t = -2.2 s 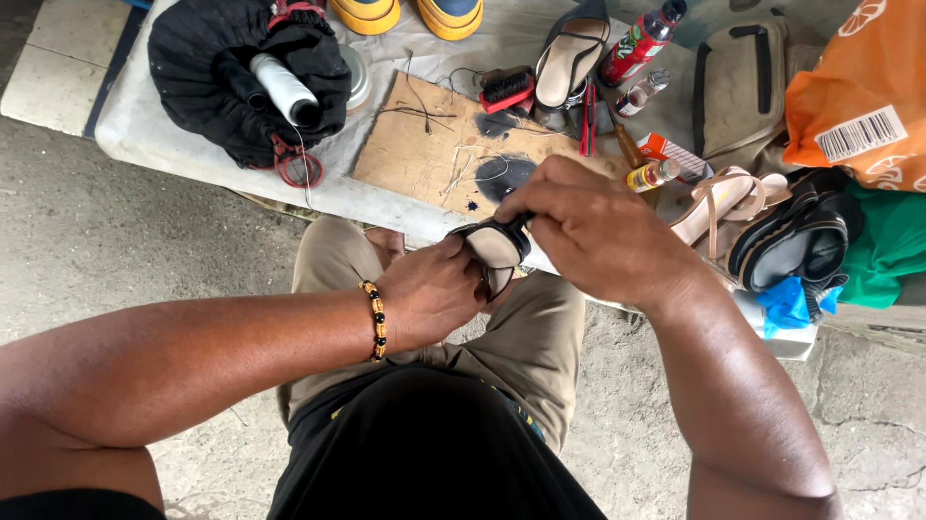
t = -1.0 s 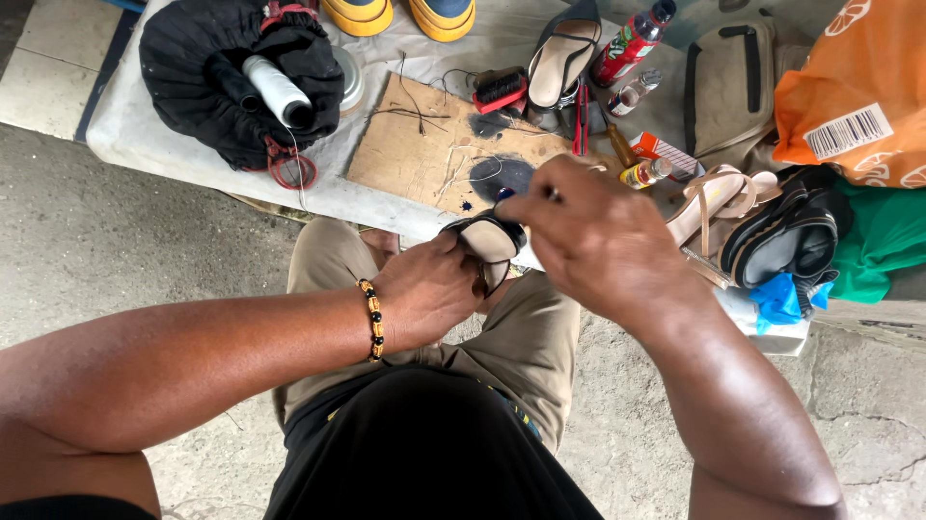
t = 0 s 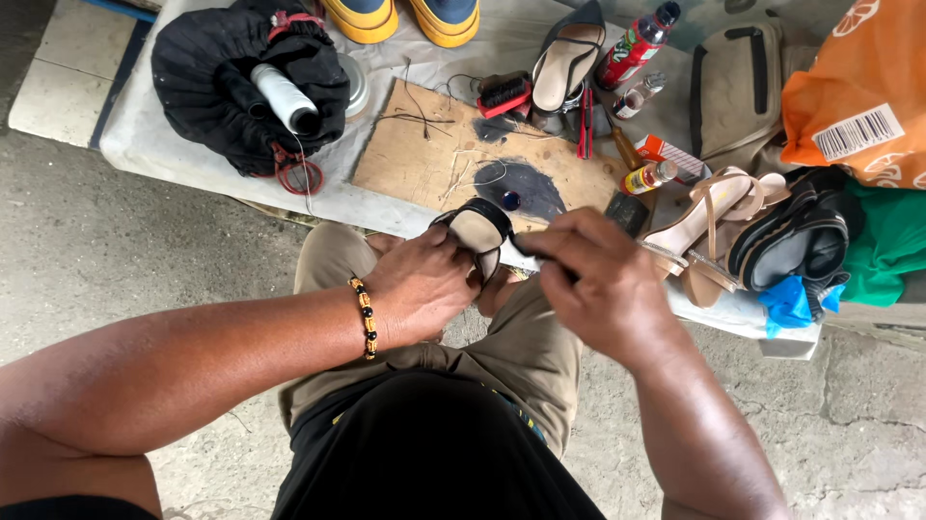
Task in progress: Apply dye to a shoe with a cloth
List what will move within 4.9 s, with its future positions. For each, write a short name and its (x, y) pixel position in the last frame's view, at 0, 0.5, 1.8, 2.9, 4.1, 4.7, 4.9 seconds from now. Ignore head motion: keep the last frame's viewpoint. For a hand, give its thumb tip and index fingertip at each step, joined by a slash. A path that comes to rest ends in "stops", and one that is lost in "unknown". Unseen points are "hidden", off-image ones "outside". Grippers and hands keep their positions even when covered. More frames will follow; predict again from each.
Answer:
navy pointed flat shoe: (477, 235) (483, 245) (480, 214) (456, 214) (449, 204) (457, 213) (460, 213)
dark dye-stained cloth: (527, 246) (521, 244) (568, 218) (541, 266) (537, 257) (521, 240) (492, 248)
left hand: (456, 303)/(469, 277) (456, 293)/(456, 289) (465, 342)/(482, 279) (468, 332)/(486, 257) (484, 318)/(489, 231) (483, 299)/(458, 269) (481, 301)/(464, 274)
right hand: (539, 256)/(522, 242) (554, 251)/(513, 226) (564, 233)/(541, 205) (539, 263)/(527, 235) (530, 254)/(537, 224) (510, 258)/(500, 231) (504, 253)/(485, 227)

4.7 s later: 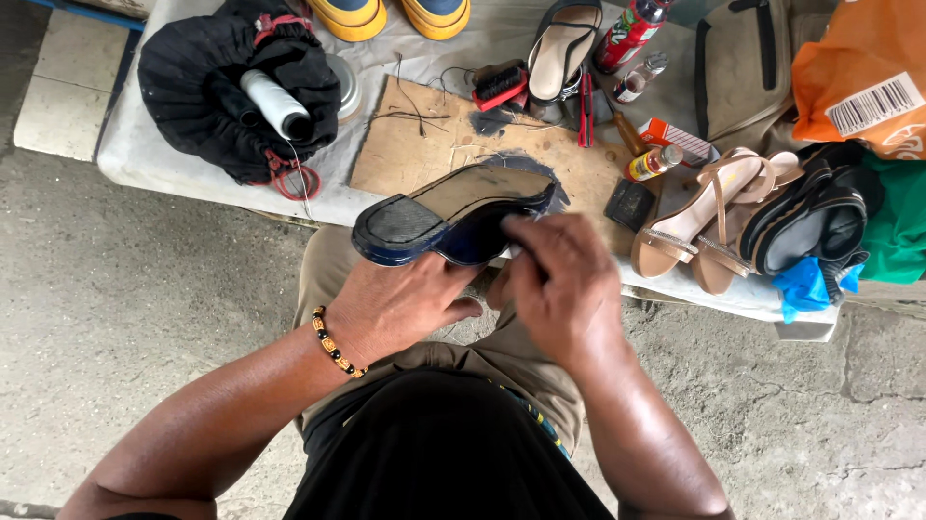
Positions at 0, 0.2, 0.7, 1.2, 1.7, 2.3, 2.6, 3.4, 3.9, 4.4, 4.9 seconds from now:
navy pointed flat shoe: (456, 212) (459, 212) (451, 208) (453, 210) (449, 173) outside outside outside outside stops
navy pointed flat shoe: (561, 49) (561, 49) (561, 49) (561, 49) (561, 49) (561, 49) (561, 49) (561, 49) (561, 49) (561, 49) (572, 23)
dark dye-stained cloth: (521, 238) (491, 248) (470, 253) (580, 231) (602, 259) (534, 318) (540, 321) stops
left hand: (485, 299)/(460, 270) (484, 301)/(466, 274) (474, 280)/(455, 278) (495, 317)/(495, 228) (467, 286)/(453, 174) outside outside outside outside (516, 14)/(477, 39) (547, 69)/(558, 78)
right hand: (511, 257)/(498, 230) (503, 253)/(483, 227) (486, 265)/(469, 237) (572, 223)/(574, 194) (595, 254)/(594, 235) (531, 302)/(528, 288) (538, 305)/(534, 294) stops

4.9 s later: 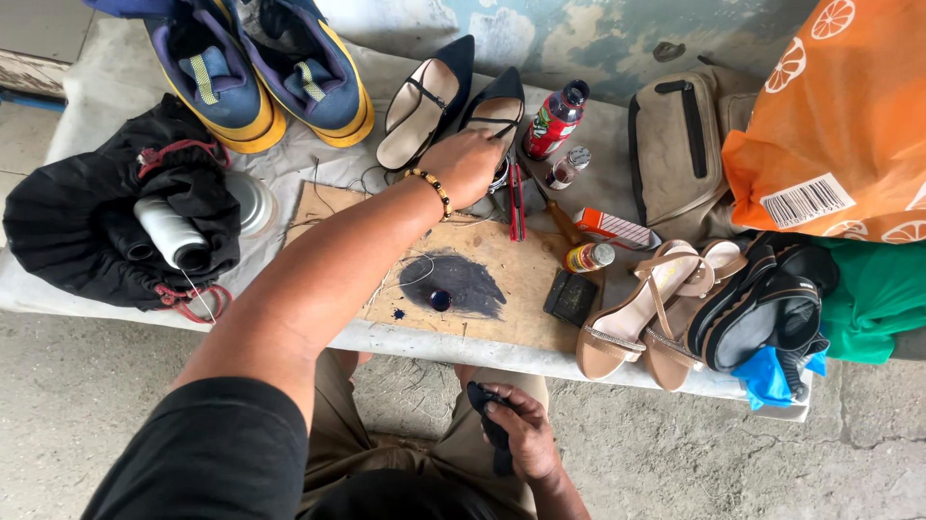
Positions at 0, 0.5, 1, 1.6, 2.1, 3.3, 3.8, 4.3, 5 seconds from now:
navy pointed flat shoe: (495, 116) (491, 95) (435, 163) (376, 260) (372, 273) (300, 292) (317, 280) (301, 294) (303, 315)
dark dye-stained cloth: (492, 422) (490, 422) (486, 410) (407, 394) (430, 463) (296, 519) (352, 497) outside (399, 502)
left hand: (474, 160)/(488, 167) (468, 154)/(502, 115) (431, 211)/(440, 142) (332, 353)/(351, 298) (341, 366)/(343, 305) (248, 330)/(270, 294) (267, 319)/(276, 266) (254, 337)/(258, 279) (310, 364)/(276, 285)
right hand: (489, 406)/(484, 390) (488, 406)/(483, 390) (483, 403)/(477, 379) (420, 425)/(399, 390) (409, 457)/(399, 430) (278, 503)/(267, 479) (340, 496)/(335, 470) outside (385, 496)/(376, 460)

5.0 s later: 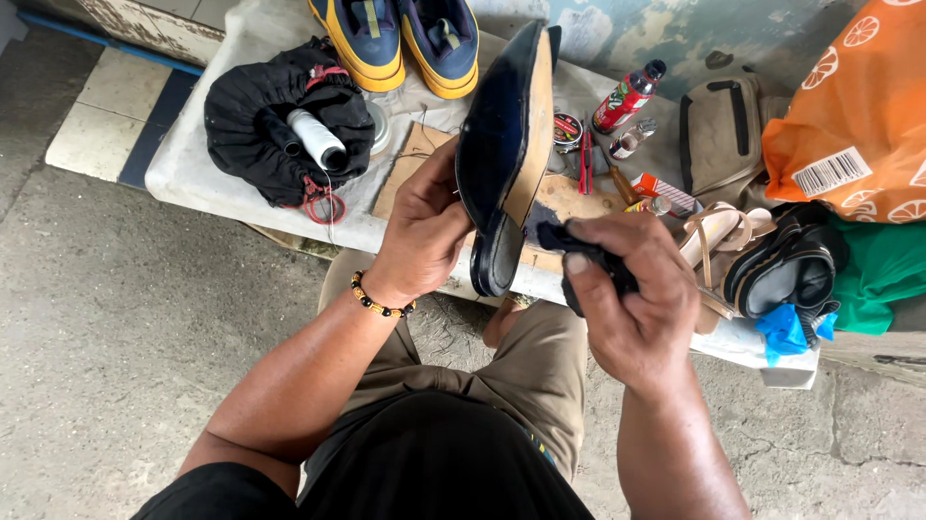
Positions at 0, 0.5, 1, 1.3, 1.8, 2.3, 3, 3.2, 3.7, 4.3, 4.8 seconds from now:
navy pointed flat shoe: (505, 152) (511, 147) (522, 135) (507, 101) (582, 75) (576, 86) (572, 100) stops
dark dye-stained cloth: (586, 257) (577, 264) (527, 280) (583, 318) (530, 337) (542, 330) (534, 323) (539, 308) (527, 196) (480, 162) (480, 162)
left hand: (492, 197)/(482, 133) (504, 198)/(500, 127) (509, 200)/(513, 129) (484, 170)/(500, 97) (558, 114)/(592, 87) (575, 113)/(582, 112) (493, 215)/(505, 202) (440, 238)/(449, 225) (428, 222)/(438, 211) stops
right hand: (575, 254)/(573, 228) (559, 275)/(555, 253) (548, 285)/(534, 261) (566, 317)/(559, 297) (522, 334)/(516, 322) (534, 331)/(530, 321) (528, 325)/(523, 312) (535, 313)/(534, 297) (531, 200)/(535, 182) (557, 247)/(564, 230) (551, 255)/(558, 237)

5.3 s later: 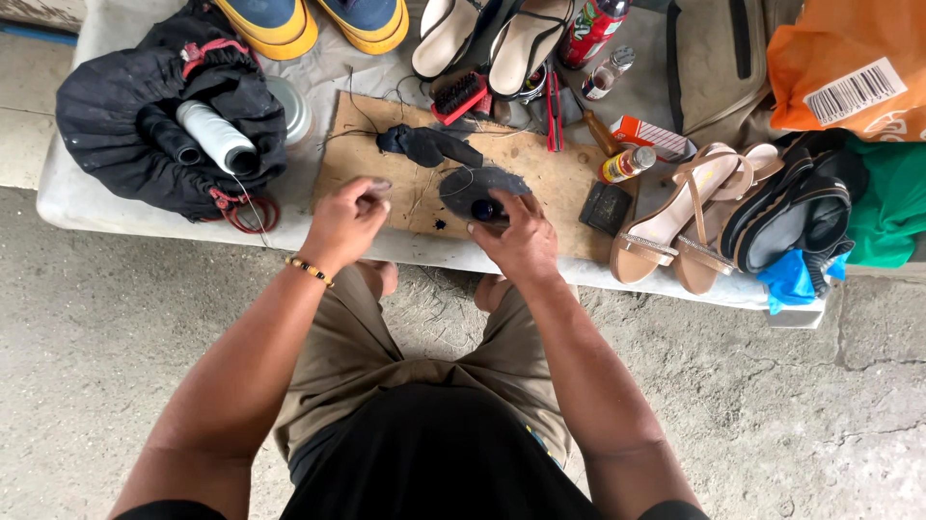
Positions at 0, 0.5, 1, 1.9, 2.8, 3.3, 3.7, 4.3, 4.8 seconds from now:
red-labelled plastic dye bottle: (593, 29) (596, 21) (602, 17) (496, 151) (505, 185) stops
small dark bottle cap: (483, 209) (485, 210) (489, 218) (552, 203) (534, 173) (517, 177) (508, 179) stops
left hand: (385, 204)/(391, 191) (582, 76)/(578, 4) (604, 39)/outside (517, 178)/(505, 130) (509, 204)/(511, 157) stops
right hand: (473, 231)/(494, 197) (474, 227)/(488, 200) (474, 234)/(485, 201) (543, 219)/(556, 182) (529, 186)/(533, 146) (532, 188)/(518, 152) (523, 191)/(502, 155) (525, 185)/(503, 146) (518, 190)/(500, 162)

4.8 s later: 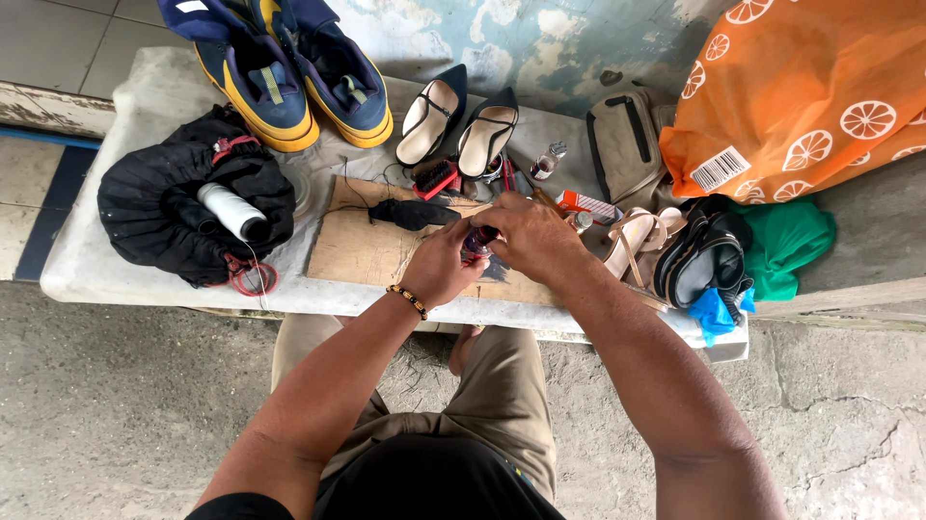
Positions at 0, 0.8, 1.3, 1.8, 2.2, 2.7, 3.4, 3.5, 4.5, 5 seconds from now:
red-labelled plastic dye bottle: (475, 246) (473, 252) (476, 244) (473, 248) (469, 253) (470, 253) (468, 255) (469, 255) (495, 247) (482, 260)
left hand: (481, 261)/(481, 221) (484, 263)/(485, 225) (484, 260)/(483, 221) (482, 261)/(483, 223) (482, 258)/(481, 221) (482, 262)/(481, 223) (480, 261)/(480, 224) (479, 261)/(480, 224) (511, 245)/(488, 196) (505, 195)/(501, 197)
right hand: (493, 245)/(477, 224) (465, 236)/(506, 235) (495, 237)/(480, 209) (474, 241)/(494, 229) (472, 230)/(506, 226) (468, 241)/(497, 239) (479, 245)/(488, 228) (479, 241)/(494, 230) (474, 268)/(506, 236) (462, 282)/(493, 240)

